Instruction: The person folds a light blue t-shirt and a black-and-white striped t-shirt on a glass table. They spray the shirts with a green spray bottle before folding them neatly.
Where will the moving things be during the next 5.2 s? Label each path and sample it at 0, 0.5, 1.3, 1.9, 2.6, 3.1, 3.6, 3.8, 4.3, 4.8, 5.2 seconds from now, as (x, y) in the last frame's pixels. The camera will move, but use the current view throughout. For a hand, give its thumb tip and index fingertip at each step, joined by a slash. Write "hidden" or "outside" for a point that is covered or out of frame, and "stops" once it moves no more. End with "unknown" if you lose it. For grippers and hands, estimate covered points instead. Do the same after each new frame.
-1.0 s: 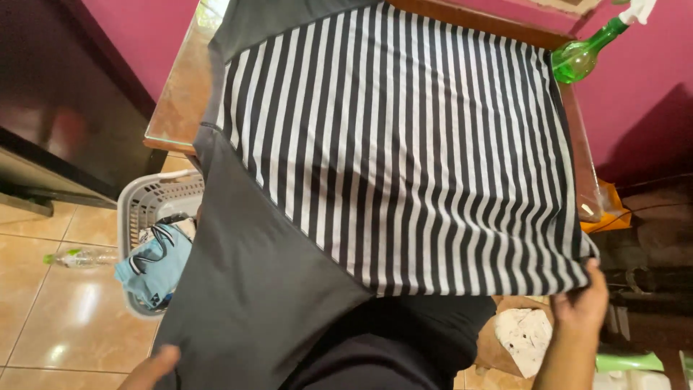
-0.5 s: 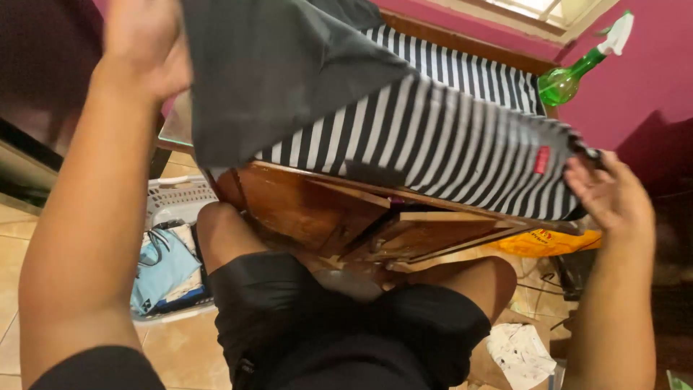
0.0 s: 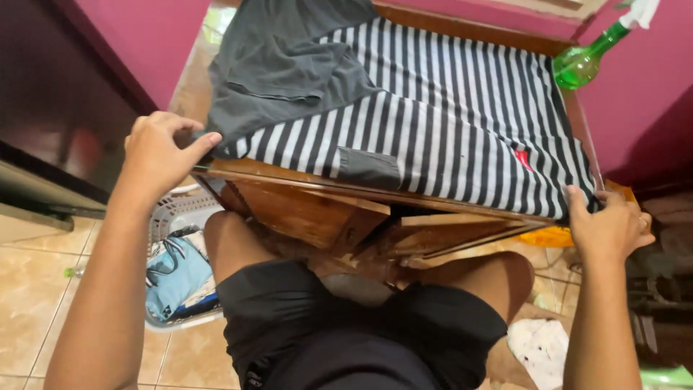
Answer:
left hand: (218, 137)/(202, 131) (217, 130)/(211, 120) (184, 173)/(173, 158) (171, 175)/(166, 163) (254, 129)/(235, 103) (261, 102)/(263, 101) (265, 149)/(262, 145) (264, 158)/(263, 154) (266, 161)/(261, 157) (209, 150)/(218, 155) (215, 175)/(222, 175)
right hand: (573, 187)/(598, 196) (599, 191)/(603, 193) (613, 201)/(621, 194) (609, 206)/(629, 195) (532, 211)/(557, 196) (583, 255)/(597, 246) (467, 226)/(474, 222) (360, 212)/(369, 198) (286, 169)/(298, 134) (302, 161)/(290, 150) (305, 185)/(294, 176)

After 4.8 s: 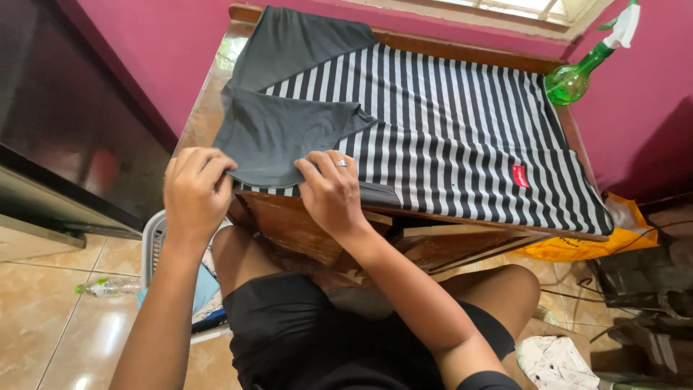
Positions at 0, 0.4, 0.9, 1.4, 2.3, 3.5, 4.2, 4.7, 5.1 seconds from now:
left hand: (224, 165)/(232, 170) (229, 188)/(236, 187) (219, 175)/(225, 172) (227, 160)/(217, 139) (276, 218)/(261, 163) (263, 45)/(235, 46) (257, 22)/(257, 22) (244, 12)/(232, 23) (227, 3)/(197, 8)
right hand: (310, 175)/(298, 164) (312, 197)/(302, 189) (321, 188)/(313, 185) (324, 172)/(332, 148) (322, 221)/(325, 175) (553, 127)/(558, 101) (517, 90)/(522, 75) (535, 95)/(543, 94) (592, 98)/(614, 98)

